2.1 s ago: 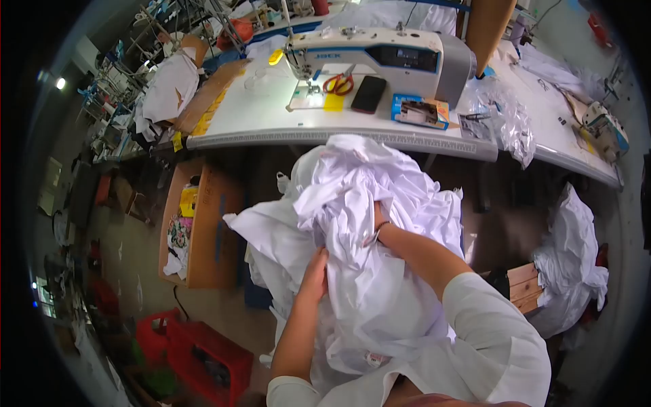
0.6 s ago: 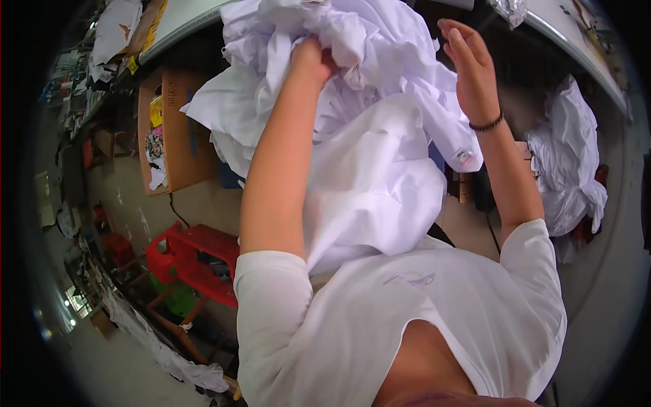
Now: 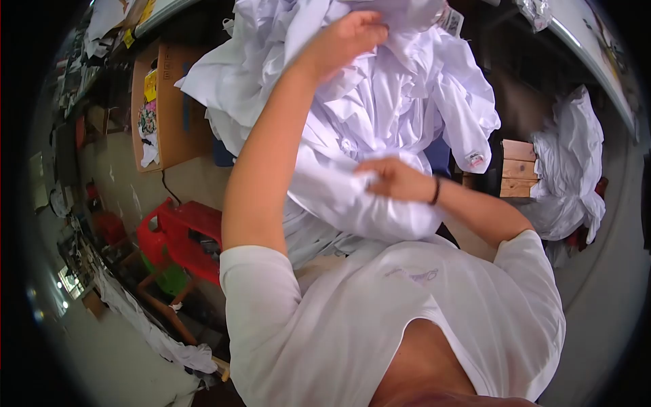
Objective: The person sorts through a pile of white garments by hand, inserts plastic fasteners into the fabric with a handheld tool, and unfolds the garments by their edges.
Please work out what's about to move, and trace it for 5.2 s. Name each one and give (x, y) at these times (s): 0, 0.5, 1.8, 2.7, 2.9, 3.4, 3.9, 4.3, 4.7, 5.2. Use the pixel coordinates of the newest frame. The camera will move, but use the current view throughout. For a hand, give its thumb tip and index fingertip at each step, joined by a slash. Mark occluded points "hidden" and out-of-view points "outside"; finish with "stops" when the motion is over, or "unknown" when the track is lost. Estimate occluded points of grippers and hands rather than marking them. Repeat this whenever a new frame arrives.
bundle of white garments: (351, 127) (337, 129) (340, 94) (341, 96) (341, 96) (341, 96) (341, 96) (341, 96) (341, 96) (345, 105)
thin pink marking pen: hidden hidden hidden hidden hidden hidden hidden outside (378, 64) (431, 127)
left hand: (375, 32)/(383, 24) (274, 172)/(278, 166) (347, 76)/(333, 32) (345, 81)/(320, 46) unknown
right hand: (372, 186)/(357, 168) (405, 75)/(388, 58) (347, 46)/(343, 19) outside outside outside outside outside (365, 71)/(360, 60) (402, 136)/(411, 125)

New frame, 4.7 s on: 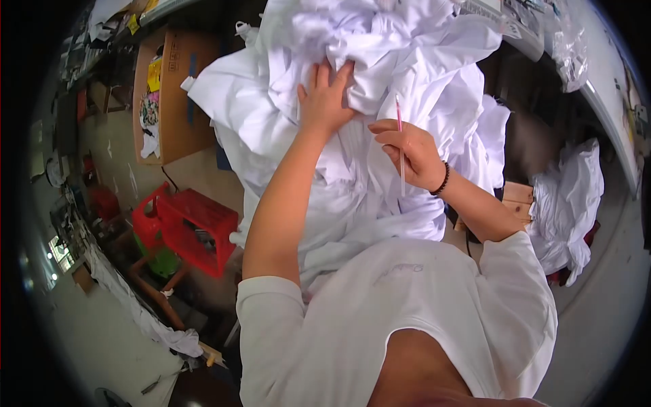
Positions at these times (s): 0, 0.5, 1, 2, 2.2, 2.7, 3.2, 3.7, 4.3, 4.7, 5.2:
bundle of white garments: (351, 127) (353, 123) (345, 127) (353, 115) (360, 123) (365, 122) (357, 119) (366, 122) (368, 133) (366, 121) (362, 114)
thin pink marking pen: (401, 142) (438, 204) (482, 223) hidden hidden (417, 351) (406, 337) (360, 349) (340, 346) (355, 339) (360, 332)
black zip pouch with cable: hidden (487, 212) (487, 212) (488, 239) (478, 262) (393, 341) (398, 323) (355, 333) (339, 331) (360, 324) (365, 316)
left hand: (356, 109)/(345, 69) (350, 199)/(351, 195) (347, 195)/(343, 190) (335, 207)/(331, 206) (331, 226)/(327, 223) (331, 217)/(331, 222) (341, 190)/(346, 181) (339, 206)/(343, 205) (352, 223)/(353, 221) (352, 199)/(352, 187) (361, 197)/(357, 183)
right hand: (386, 147)/(383, 136) (408, 204)/(419, 202) (478, 223)/(471, 221) (493, 243)/(499, 239) (488, 266)/(495, 263) (414, 347)/(416, 352) (405, 334)/(408, 337) (359, 346)/(361, 350) (337, 343)/(339, 347) (355, 337)/(358, 340) (360, 331)/(363, 333)

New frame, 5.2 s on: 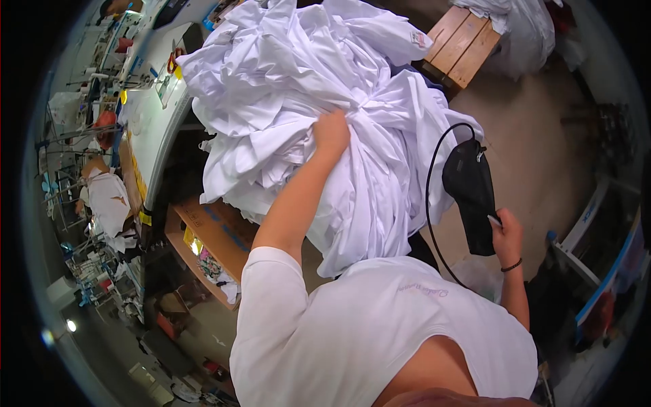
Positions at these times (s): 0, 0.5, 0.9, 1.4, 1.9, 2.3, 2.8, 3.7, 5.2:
bundle of white garments: (331, 117) (333, 112) (303, 140) (310, 147) (313, 132) (307, 141) (304, 142) (303, 141) (302, 137)
thin pink marking pen: (495, 222) (517, 238) (472, 233) (420, 301) (402, 338) (361, 340) (379, 348) (391, 346) (376, 339)
black zip pouch with cable: (471, 193) (491, 211) (437, 199) (395, 258) (383, 285) (350, 293) (367, 307) (380, 316) (364, 312)
left hand: (352, 126)/(340, 123) (319, 133)/(318, 147) (249, 221)/(253, 226) (266, 211)/(264, 210) (225, 151)/(223, 147) (214, 173)/(214, 163) (277, 209)/(272, 210) (255, 212)/(253, 208) (262, 251)/(258, 250)
right hand: (495, 220)/(499, 218) (510, 231)/(515, 237) (461, 224)/(467, 230) (408, 288)/(413, 296) (396, 327)/(401, 333) (358, 332)/(361, 336) (375, 342)/(378, 345) (387, 339)/(390, 343) (373, 337)/(375, 337)

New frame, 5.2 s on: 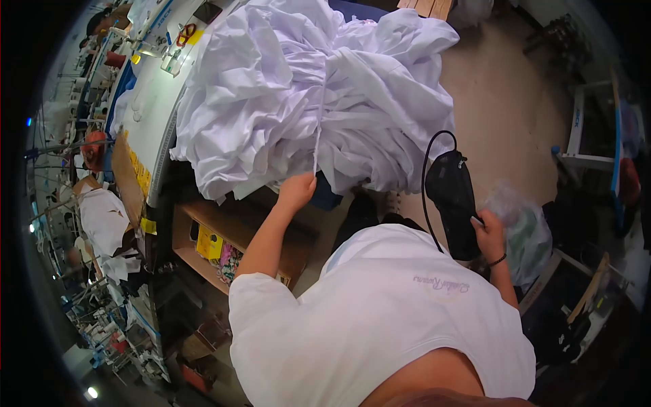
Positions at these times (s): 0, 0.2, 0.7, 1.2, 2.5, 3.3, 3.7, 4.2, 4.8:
thin pink marking pen: (479, 222) (471, 225) (462, 227) (371, 223) (308, 188) (328, 145) (317, 159) (305, 175) (363, 85)
black zip pouch with cable: (453, 201) (447, 203) (439, 201) (354, 221) (290, 193) stops
left hand: (316, 175)/(309, 179) (330, 104)/(325, 106) outside (253, 228)/(256, 225) (258, 201)/(257, 199) (255, 220)/(257, 217) (279, 199)/(283, 189) (261, 201)/(263, 195) (252, 93)/(247, 67)
right hand: (475, 222)/(478, 219) (470, 224)/(473, 221) (463, 227)/(464, 222) (377, 220)/(375, 216) (313, 184)/(310, 183) (329, 152)/(329, 145) (395, 250)/(398, 247) (293, 192)/(288, 189) (348, 57)/(364, 48)

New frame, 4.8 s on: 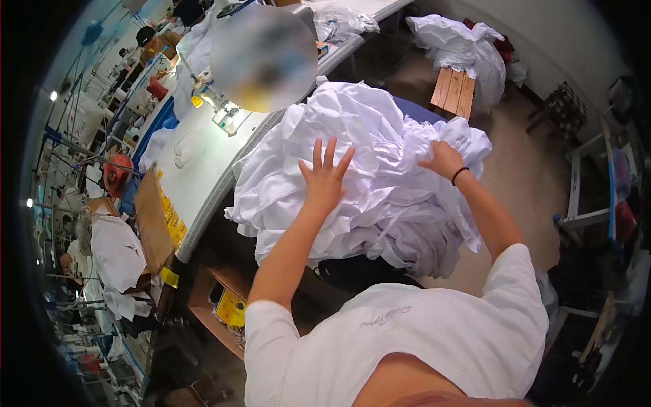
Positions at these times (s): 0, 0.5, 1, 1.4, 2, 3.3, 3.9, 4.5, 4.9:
thin pink marking pen: (442, 190) (488, 126) (476, 114) (484, 133) (498, 171) hidden hidden (491, 69) (514, 170)
white shirt: (376, 168) (340, 171) (353, 195) (291, 144) (313, 228) (307, 224) (280, 231) (270, 208) (222, 260)
left hand: (342, 180)/(345, 156) (169, 153)/(169, 146) (338, 267)/(331, 237) (100, 106)/(88, 89) (219, 285)/(216, 280) (232, 285)/(228, 281) (248, 327)/(242, 324) (192, 254)/(190, 253) (84, 264)/(91, 264)
right hand: (420, 161)/(431, 153) (467, 129)/(464, 125) (478, 119)/(475, 111) (577, 19)/(575, 20) (493, 176)/(487, 166) (405, 231)/(402, 222) (325, 164)/(313, 163) (464, 84)/(462, 70) (504, 167)/(504, 158)

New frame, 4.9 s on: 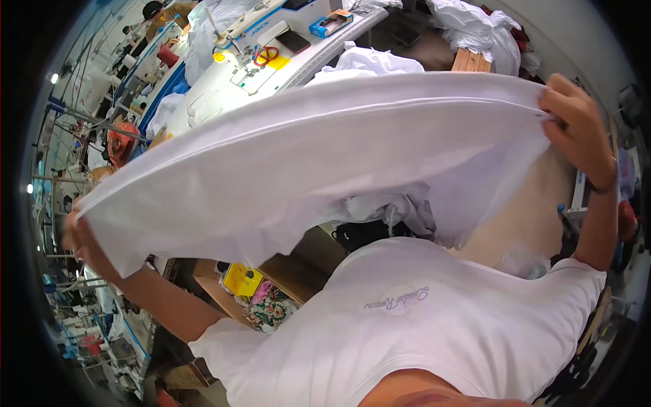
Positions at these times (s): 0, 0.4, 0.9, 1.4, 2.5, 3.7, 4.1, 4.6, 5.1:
thin pink marking pen: (554, 119) (497, 124) (517, 127) (534, 143) hidden (411, 127) (460, 145) (450, 157) (434, 151)
white shirt: (320, 153) (365, 167) (374, 167) (383, 167) (325, 191) (400, 162) (407, 161) (382, 185) (381, 190)
left hand: (85, 209)/(95, 209) (218, 189)/(215, 189) (203, 203)/(201, 202) (185, 210)/(184, 212) (168, 224)/(157, 226) (404, 139)/(401, 135) (288, 168)/(291, 165) (260, 215)/(259, 216) (264, 227)/(264, 227)
right hand: (546, 117)/(548, 108) (490, 129)/(494, 125) (500, 126)/(505, 127) (509, 135)/(518, 139) (522, 126)/(521, 122) (414, 135)/(415, 129) (460, 161)/(462, 149) (448, 169)/(452, 155) (435, 167)/(433, 165)

